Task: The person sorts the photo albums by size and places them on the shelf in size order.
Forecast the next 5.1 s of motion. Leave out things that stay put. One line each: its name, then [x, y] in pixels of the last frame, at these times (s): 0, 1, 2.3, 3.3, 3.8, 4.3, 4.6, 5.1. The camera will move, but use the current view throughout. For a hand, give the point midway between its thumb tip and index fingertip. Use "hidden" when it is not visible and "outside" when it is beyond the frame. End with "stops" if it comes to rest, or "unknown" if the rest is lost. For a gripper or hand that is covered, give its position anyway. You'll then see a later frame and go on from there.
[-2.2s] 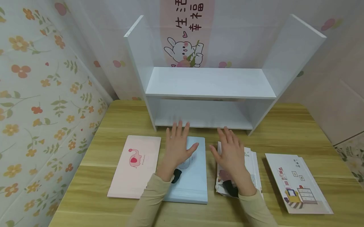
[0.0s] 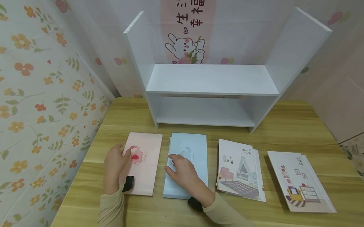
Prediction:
pink elephant album stack: [138, 163] [138, 163] [134, 165] [138, 162] [143, 158] [152, 155] [159, 153] [168, 152]
left hand: [126, 148] [127, 157] [123, 160] [123, 161] [127, 159] [134, 156] [138, 154] [146, 153]
right hand: [169, 163] [152, 171] [151, 166] [154, 161] [161, 154] [171, 149] [179, 147] [191, 148]

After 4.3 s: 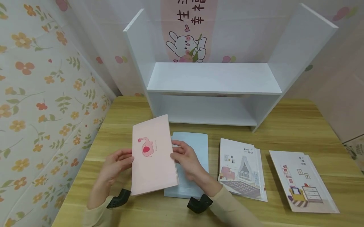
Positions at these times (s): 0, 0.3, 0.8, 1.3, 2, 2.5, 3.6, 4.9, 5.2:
pink elephant album stack: [153, 154] [159, 152] [169, 152] [177, 151] [184, 148] [186, 144] [186, 134] [182, 120] [181, 115]
left hand: [135, 155] [139, 153] [146, 153] [152, 150] [157, 145] [158, 141] [158, 131] [153, 114] [153, 110]
right hand: [172, 149] [180, 146] [192, 147] [202, 148] [211, 146] [215, 143] [217, 134] [211, 119] [210, 115]

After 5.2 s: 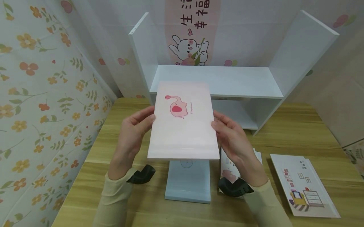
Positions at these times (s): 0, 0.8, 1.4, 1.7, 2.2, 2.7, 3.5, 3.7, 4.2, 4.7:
pink elephant album stack: [184, 117] [180, 108] [179, 100] [178, 97] [178, 96] [177, 89] [176, 82] [176, 80] [175, 78] [175, 77]
left hand: [156, 111] [154, 103] [153, 105] [155, 106] [156, 109] [154, 104] [153, 99] [153, 98] [154, 95] [154, 95]
right hand: [213, 117] [208, 107] [207, 100] [207, 101] [204, 109] [201, 104] [197, 97] [196, 96] stops

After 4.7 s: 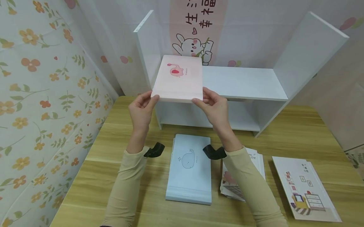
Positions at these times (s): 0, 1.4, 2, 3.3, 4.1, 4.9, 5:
left hand: [157, 94] [155, 99] [156, 107] [157, 124] [168, 146] [174, 158] [173, 160]
right hand: [199, 93] [204, 101] [205, 112] [206, 131] [209, 145] [210, 155] [210, 155]

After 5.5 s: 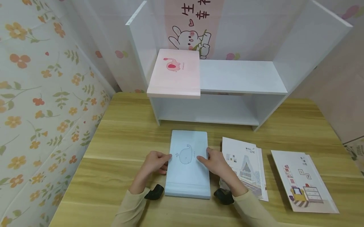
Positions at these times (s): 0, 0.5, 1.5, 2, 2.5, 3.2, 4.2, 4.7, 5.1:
blue whale album stack: [188, 163] [188, 162] [188, 160] [185, 158] [185, 157] [188, 156] [195, 156] [202, 158] [208, 159]
left hand: [173, 159] [172, 161] [173, 159] [171, 156] [170, 155] [171, 152] [177, 152] [184, 154] [189, 154]
right hand: [204, 158] [206, 158] [207, 152] [204, 152] [205, 151] [208, 149] [218, 151] [225, 152] [230, 153]

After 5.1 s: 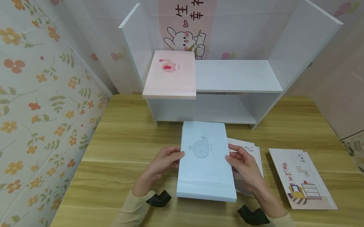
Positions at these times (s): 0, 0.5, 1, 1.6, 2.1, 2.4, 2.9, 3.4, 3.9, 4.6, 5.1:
blue whale album stack: [205, 159] [212, 158] [217, 159] [225, 159] [230, 159] [233, 158] [236, 158] [241, 155] [244, 151] [243, 143] [240, 132]
left hand: [187, 154] [193, 154] [197, 153] [204, 153] [207, 152] [209, 152] [212, 151] [215, 148] [217, 143] [214, 135] [212, 124]
right hand: [228, 152] [235, 152] [242, 151] [250, 152] [256, 151] [259, 151] [265, 151] [272, 148] [277, 144] [277, 134] [274, 124]

